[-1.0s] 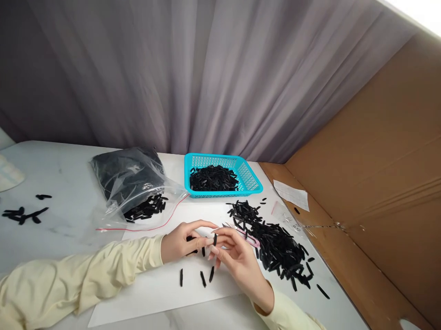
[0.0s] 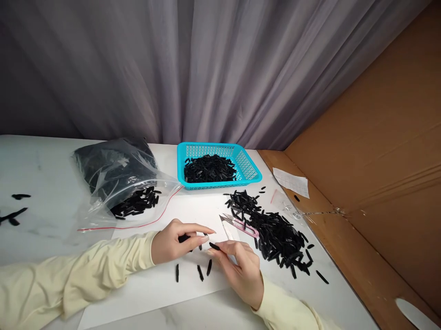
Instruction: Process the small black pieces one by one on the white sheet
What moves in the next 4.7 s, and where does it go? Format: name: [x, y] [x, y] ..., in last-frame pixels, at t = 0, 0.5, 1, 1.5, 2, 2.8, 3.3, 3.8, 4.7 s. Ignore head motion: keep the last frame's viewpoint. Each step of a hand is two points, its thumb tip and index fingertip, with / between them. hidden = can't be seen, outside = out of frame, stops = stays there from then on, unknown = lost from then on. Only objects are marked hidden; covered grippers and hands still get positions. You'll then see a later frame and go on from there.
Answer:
small black piece: [214, 246] [212, 235] [210, 236] [208, 236] [209, 238] [208, 238] [208, 236] hidden hidden
bunch of small black pieces: [184, 238] [182, 242] [181, 244] [182, 244] [182, 246] [183, 246] [182, 246] [183, 226] [186, 230]
left hand: [206, 237]/[214, 233] [201, 237]/[214, 228] [201, 238]/[216, 229] [200, 238]/[214, 229] [199, 240]/[214, 232] [199, 240]/[214, 233] [198, 237]/[215, 229] [198, 216]/[206, 210] [202, 231]/[212, 226]
right hand: [212, 250]/[217, 258] [217, 242]/[213, 239] [215, 242]/[215, 235] [213, 241]/[218, 233] [211, 240]/[218, 231] [210, 241]/[214, 225] [212, 239]/[213, 221] [224, 176]/[226, 158] [214, 242]/[214, 226]

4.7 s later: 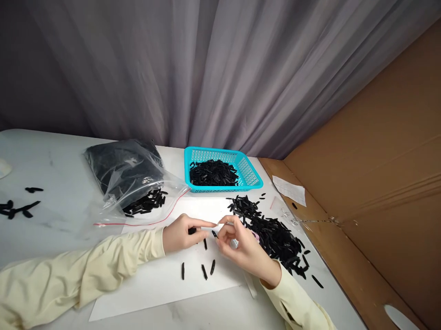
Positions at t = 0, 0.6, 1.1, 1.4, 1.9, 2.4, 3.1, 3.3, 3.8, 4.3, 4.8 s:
small black piece: hidden hidden hidden hidden hidden hidden [190, 240] [190, 240] [186, 237] [216, 230] [216, 232]
bunch of small black pieces: [192, 230] [193, 238] [192, 237] [192, 236] [190, 237] [190, 236] [188, 227] [187, 224] [185, 222] [190, 235] [190, 233]
left hand: [207, 232]/[217, 228] [210, 237]/[218, 234] [207, 235]/[214, 233] [209, 235]/[217, 232] [206, 235]/[216, 230] [205, 232]/[215, 229] [207, 214]/[209, 214] [204, 210]/[206, 212] [202, 209]/[206, 211] [206, 233]/[215, 228] [206, 232]/[211, 230]
right hand: [220, 242]/[220, 228] [222, 234]/[223, 222] [222, 228]/[223, 229] [223, 229]/[224, 229] [221, 232]/[222, 228] [219, 235]/[223, 224] [229, 185]/[233, 175] [222, 197]/[218, 193] [197, 238]/[196, 241] [220, 228]/[216, 233] [222, 230]/[218, 226]

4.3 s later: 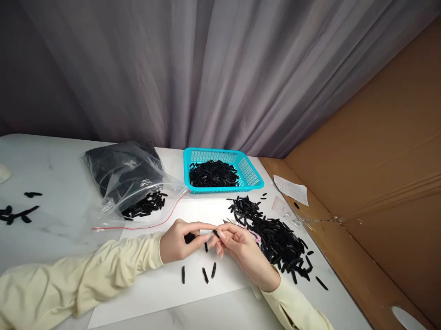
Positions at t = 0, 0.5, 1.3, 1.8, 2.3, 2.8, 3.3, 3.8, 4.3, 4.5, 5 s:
small black piece: [206, 247] [206, 247] [206, 247] [206, 247] [206, 247] [206, 247] [206, 247] [206, 247] [206, 247] [206, 247] [213, 239]
bunch of small black pieces: [189, 237] [189, 236] [189, 237] [188, 238] [189, 239] [189, 239] [189, 239] [189, 240] [187, 222] [186, 226] [186, 220]
left hand: [206, 236]/[215, 230] [206, 235]/[211, 232] [204, 235]/[211, 231] [204, 236]/[212, 232] [203, 236]/[210, 232] [205, 236]/[210, 234] [204, 236]/[209, 234] [205, 237]/[211, 233] [205, 220]/[204, 219] [205, 214]/[202, 215] [205, 218]/[203, 218]
right hand: [219, 230]/[216, 235] [222, 232]/[218, 228] [222, 231]/[219, 228] [220, 236]/[220, 226] [218, 239]/[221, 226] [216, 240]/[221, 225] [214, 244]/[217, 220] [215, 240]/[220, 217] [226, 194]/[230, 178] [224, 179]/[219, 171] [211, 245]/[200, 242]

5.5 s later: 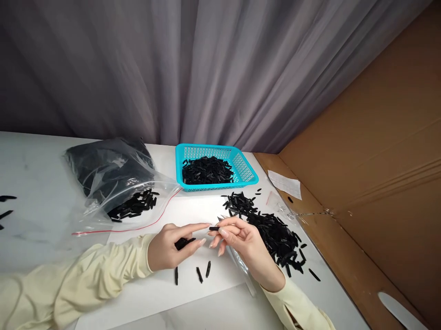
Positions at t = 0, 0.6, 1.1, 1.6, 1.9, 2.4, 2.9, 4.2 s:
small black piece: [214, 228] [208, 231] [210, 228] [207, 235] [208, 238] stops
left hand: [200, 240]/[210, 227] [200, 238]/[215, 228] [202, 236]/[213, 222] [202, 239]/[216, 233] [200, 241]/[214, 235] stops
right hand: [221, 229]/[217, 228] [213, 231]/[211, 231] [214, 233]/[210, 228] [212, 239]/[211, 235] [210, 243]/[209, 238] [211, 242]/[211, 238] [210, 244]/[211, 239] [212, 241]/[208, 241]

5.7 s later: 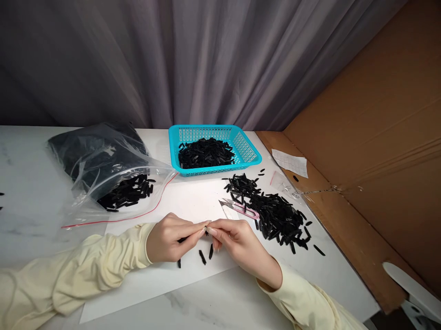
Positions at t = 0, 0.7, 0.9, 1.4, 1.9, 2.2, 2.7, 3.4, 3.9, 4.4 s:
bunch of small black pieces: [182, 239] [183, 238] [183, 238] [183, 238] [184, 235] [182, 232] [181, 230] [183, 228] [186, 235] [185, 233]
left hand: [199, 230]/[215, 225] [200, 229]/[215, 225] [200, 228]/[215, 225] [200, 228]/[216, 224] [200, 226]/[214, 224] [200, 224]/[215, 220] [202, 223]/[214, 225] [201, 221]/[205, 223] [204, 221]/[199, 244] [203, 219]/[198, 243]
right hand: [209, 227]/[201, 237] [207, 227]/[202, 237] [206, 226]/[202, 233] [206, 224]/[202, 232] [207, 222]/[203, 232] [203, 229]/[202, 228] [205, 236]/[204, 233] [211, 221]/[207, 227] [210, 219]/[209, 231] [207, 222]/[199, 230]

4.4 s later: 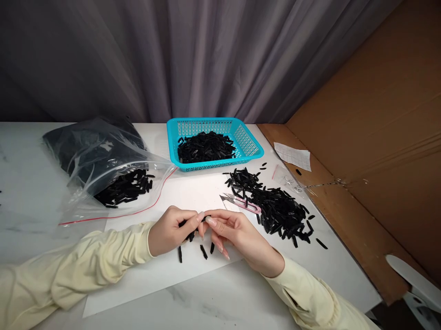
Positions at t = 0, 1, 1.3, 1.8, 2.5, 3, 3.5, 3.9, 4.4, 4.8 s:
bunch of small black pieces: [186, 229] [186, 229] [186, 229] [186, 228] [186, 219] [186, 219] [186, 221] stops
long white pointed tool: hidden hidden hidden [255, 258] [248, 238] [271, 216] [287, 222] [259, 211] [262, 213] [262, 214]
left hand: [204, 214]/[199, 238] [202, 214]/[199, 237] [202, 214]/[199, 238] [201, 214]/[200, 237] [202, 206]/[199, 228] [202, 205]/[198, 229] [204, 209]/[199, 232] [203, 211]/[199, 235] stops
right hand: [208, 218]/[200, 226] [206, 220]/[202, 237] [205, 220]/[202, 238] [214, 214]/[206, 215] [246, 221]/[230, 213] [238, 215]/[234, 224] [231, 219]/[226, 218] [215, 218]/[218, 222] stops

